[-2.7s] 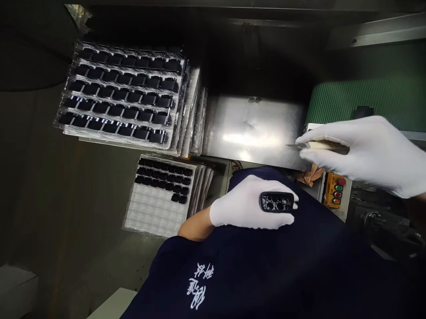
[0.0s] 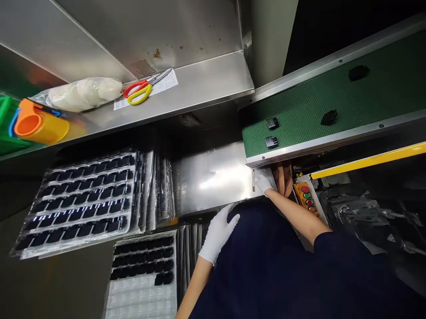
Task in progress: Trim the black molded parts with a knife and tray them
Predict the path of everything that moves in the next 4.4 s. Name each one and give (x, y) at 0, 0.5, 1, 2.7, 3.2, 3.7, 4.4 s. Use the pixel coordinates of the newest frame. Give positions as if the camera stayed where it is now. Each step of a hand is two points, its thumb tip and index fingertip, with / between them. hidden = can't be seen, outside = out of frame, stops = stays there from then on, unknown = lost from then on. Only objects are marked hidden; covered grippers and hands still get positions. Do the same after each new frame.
black molded part: hidden (244, 201) hidden (265, 190) hidden hidden hidden
black molded part: hidden hidden outside (321, 198) hidden hidden (230, 187)
black molded part: (272, 142) (272, 142) (272, 142) (272, 142) (272, 142) (294, 168) (331, 209)
left hand: (237, 214)/(234, 204) (252, 206)/(252, 200) (366, 217)/(366, 208) (273, 197)/(270, 190) unknown
right hand: (241, 181)/(243, 177) (351, 213)/(345, 204) outside (319, 203)/(322, 196) unknown

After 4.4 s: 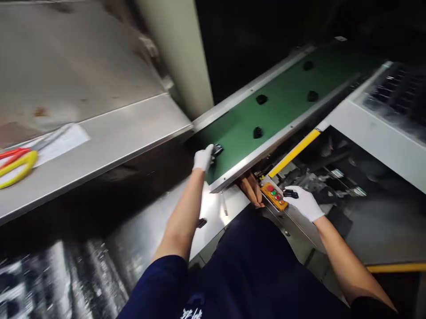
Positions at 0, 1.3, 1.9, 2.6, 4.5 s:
black molded part: (290, 193) (347, 187) hidden hidden hidden
black molded part: (216, 151) (291, 192) (294, 203) (342, 169) (344, 179)
left hand: (214, 146)/(214, 154) (301, 188)/(292, 197) (287, 198)/(286, 206) (249, 209)/(249, 213) (292, 200)/(289, 205)
right hand: (284, 197)/(284, 189) (351, 197)/(352, 184) (302, 202)/(287, 200) (338, 171)/(339, 166) (351, 177)/(350, 182)

